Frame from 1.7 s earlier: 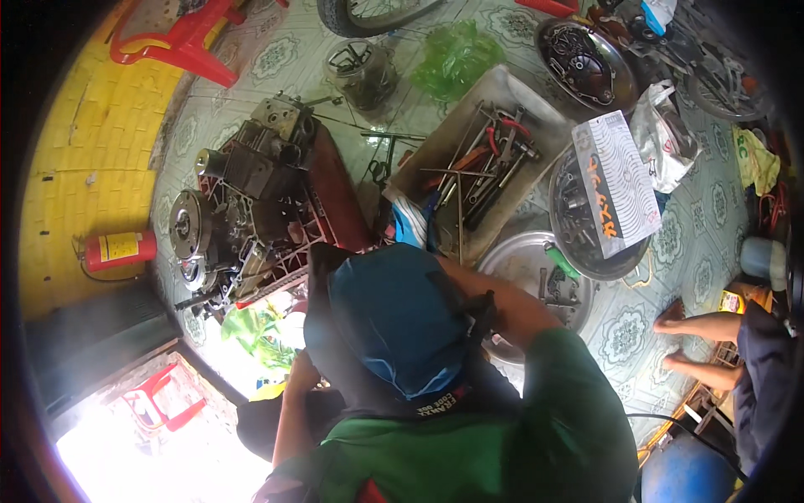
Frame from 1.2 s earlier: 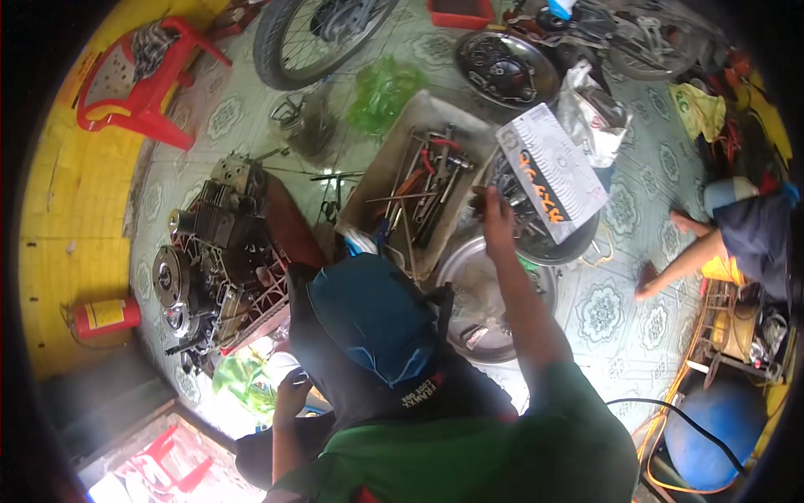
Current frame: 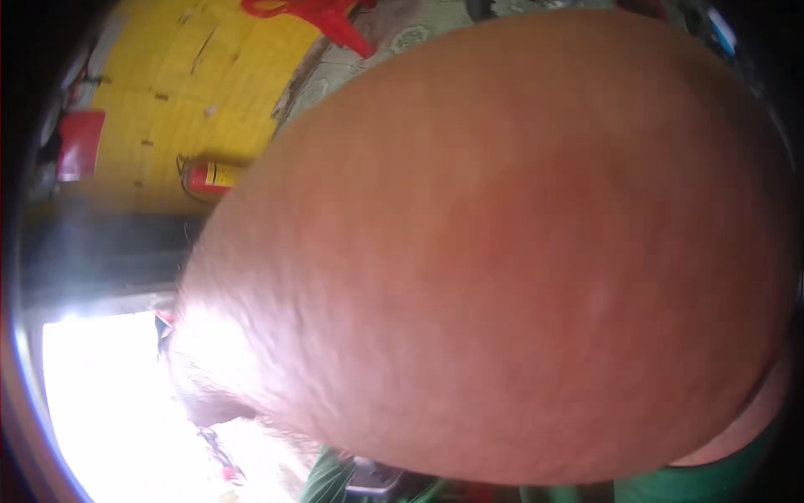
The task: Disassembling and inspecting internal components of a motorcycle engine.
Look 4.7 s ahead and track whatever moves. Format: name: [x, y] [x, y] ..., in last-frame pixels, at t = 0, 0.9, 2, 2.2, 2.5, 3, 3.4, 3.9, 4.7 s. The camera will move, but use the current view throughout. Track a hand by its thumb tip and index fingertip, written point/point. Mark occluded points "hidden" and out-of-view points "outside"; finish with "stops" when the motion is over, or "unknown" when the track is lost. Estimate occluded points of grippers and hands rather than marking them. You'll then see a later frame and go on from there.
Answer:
orange-handled scissors: hidden hidden hidden hidden hidden hidden hidden [386, 171] [364, 125]
left hand: [434, 272]/[426, 249] [447, 279]/[443, 262] [326, 201]/[330, 199] [319, 200]/[329, 201] [333, 202]/[335, 201] [313, 203]/[318, 201] [274, 181]/[287, 176] [327, 161]/[346, 153] [329, 159]/[336, 156]
right hand: [414, 246]/[409, 226] [325, 97]/[327, 81] [518, 214]/[522, 205] [519, 227]/[520, 217] [513, 258]/[507, 248] [510, 262]/[503, 252] [482, 234]/[474, 231] [370, 161]/[385, 162] [345, 136]/[353, 112]

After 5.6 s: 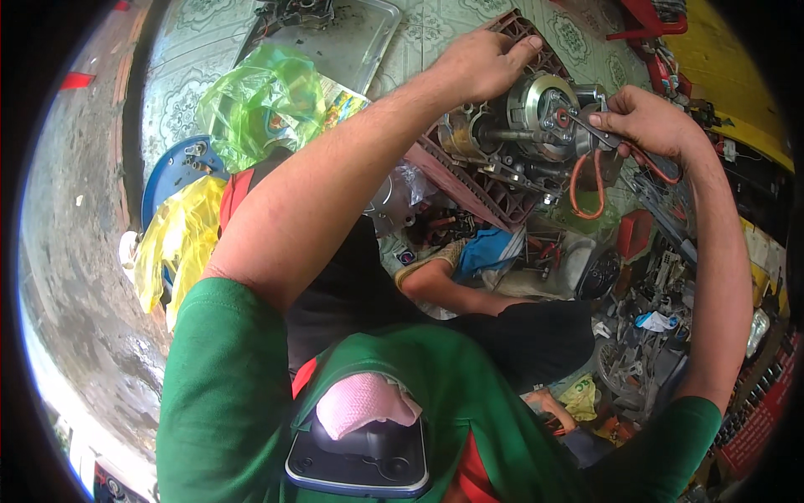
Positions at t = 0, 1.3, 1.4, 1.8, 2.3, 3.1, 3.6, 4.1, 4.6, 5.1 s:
orange-handled scissors: [602, 148] [609, 142] [608, 141] [611, 138] [610, 141] [605, 140] [594, 191] [593, 150] [597, 141] [591, 123]
left hand: [539, 46]/[509, 57] [542, 55]/[512, 58] [542, 55]/[513, 57] [542, 55]/[510, 58] [534, 46]/[511, 55] [528, 45]/[506, 45] [516, 49]/[492, 49] [517, 55]/[497, 50] [517, 61]/[495, 56] [524, 130]/[511, 55]
right hand: [592, 120]/[611, 122] [592, 116]/[618, 122] [590, 118]/[617, 121] [589, 115]/[619, 121] [591, 110]/[611, 101] [596, 113]/[617, 123] [615, 186]/[609, 187] [618, 160]/[616, 152] [623, 141]/[626, 122] [622, 106]/[622, 82]

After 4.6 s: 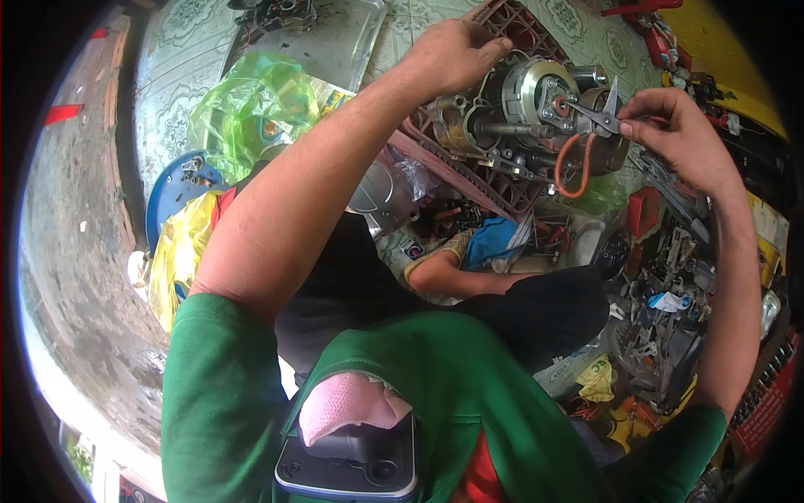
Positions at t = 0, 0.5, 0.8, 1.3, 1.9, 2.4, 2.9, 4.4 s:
orange-handled scissors: [599, 128] [592, 110] [582, 129] [574, 138] [593, 142] hidden hidden hidden
left hand: [509, 48]/[487, 44] [523, 122]/[503, 42] [525, 126]/[503, 41] [533, 127]/[502, 42] [529, 123]/[507, 42] [560, 84]/[533, 54] [550, 100]/[540, 80] [531, 53]/[529, 43]
right hand: [627, 128]/[629, 107] [624, 90]/[623, 65] [618, 129]/[626, 130] [607, 148]/[611, 148] [630, 158]/[632, 146] [680, 279]/[681, 273] [499, 248]/[502, 249] [512, 366]/[511, 364]

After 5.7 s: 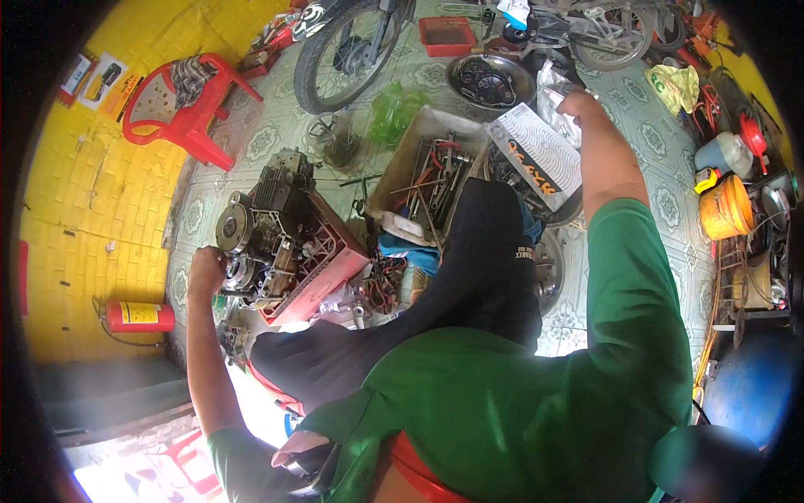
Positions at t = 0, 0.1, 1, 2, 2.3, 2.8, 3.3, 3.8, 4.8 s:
short metal wrench: hidden hidden hidden hidden [456, 161] [458, 162] [459, 161] [487, 148] hidden
left hand: [224, 258]/[220, 260] [223, 259]/[221, 261] [223, 261]/[223, 260] [208, 290]/[214, 287] [210, 286]/[216, 282] [217, 282]/[221, 282] [218, 282]/[221, 282] [218, 282]/[222, 281] [202, 296]/[205, 295]
right hand: [563, 108]/[574, 95] [564, 108]/[574, 95] [539, 115]/[548, 111] [474, 162]/[475, 157] [460, 169]/[467, 166] [461, 170]/[469, 166] [462, 170]/[470, 166] [479, 153]/[490, 154] [589, 202]/[596, 207]

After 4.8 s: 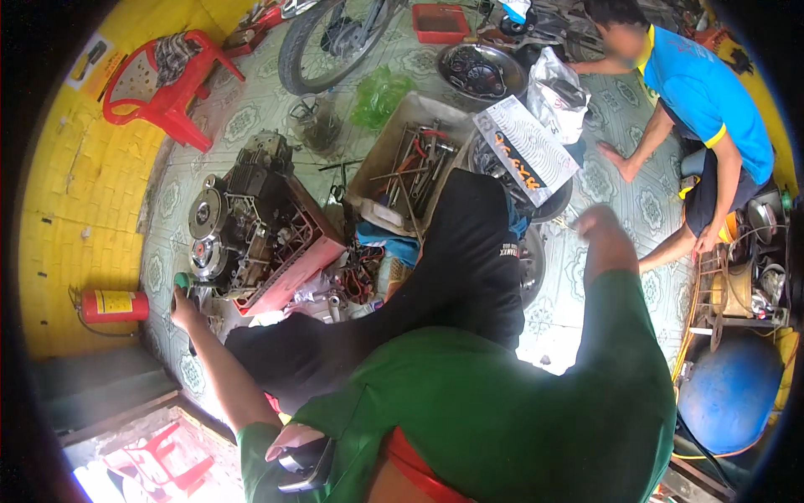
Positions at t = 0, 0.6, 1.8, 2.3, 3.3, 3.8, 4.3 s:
left hand: [175, 285]/[178, 283] [174, 277]/[178, 275] [162, 283]/[161, 285] [160, 297]/[163, 298] [154, 282]/[159, 277] [202, 248]/[194, 235] [203, 250]/[197, 238]
right hand: [574, 199]/[580, 205] [564, 157]/[575, 152] [579, 289]/[582, 288] [568, 267]/[577, 269] [496, 144]/[493, 134] [209, 219]/[202, 212] [196, 221]/[194, 218]

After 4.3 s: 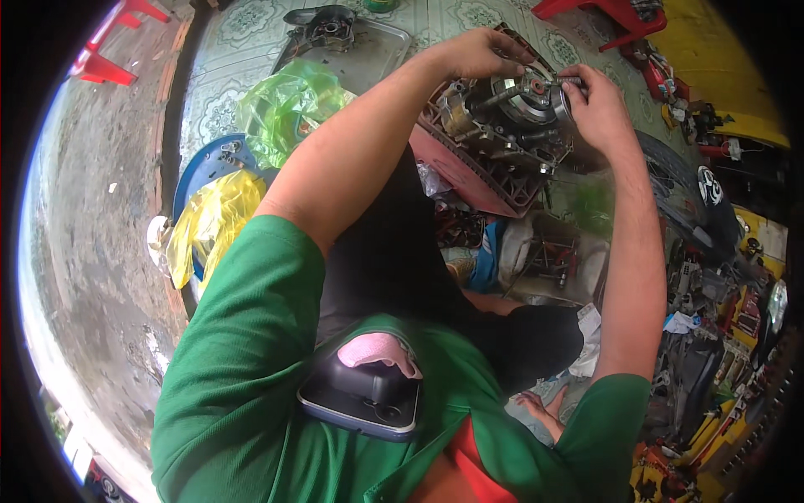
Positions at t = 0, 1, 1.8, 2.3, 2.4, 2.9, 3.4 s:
thin metal pick tool: [565, 80] [583, 80] [510, 409] hidden hidden hidden hidden
left hand: [524, 78]/[531, 63] [521, 69]/[526, 56] [431, 4]/[432, 4] outside outside outside outside
right hand: [570, 82]/[567, 74] [596, 90]/[592, 79] [509, 413]/[504, 412] [470, 399]/[466, 402] [473, 394]/[472, 397] [494, 412]/[490, 418] [483, 406]/[482, 409]

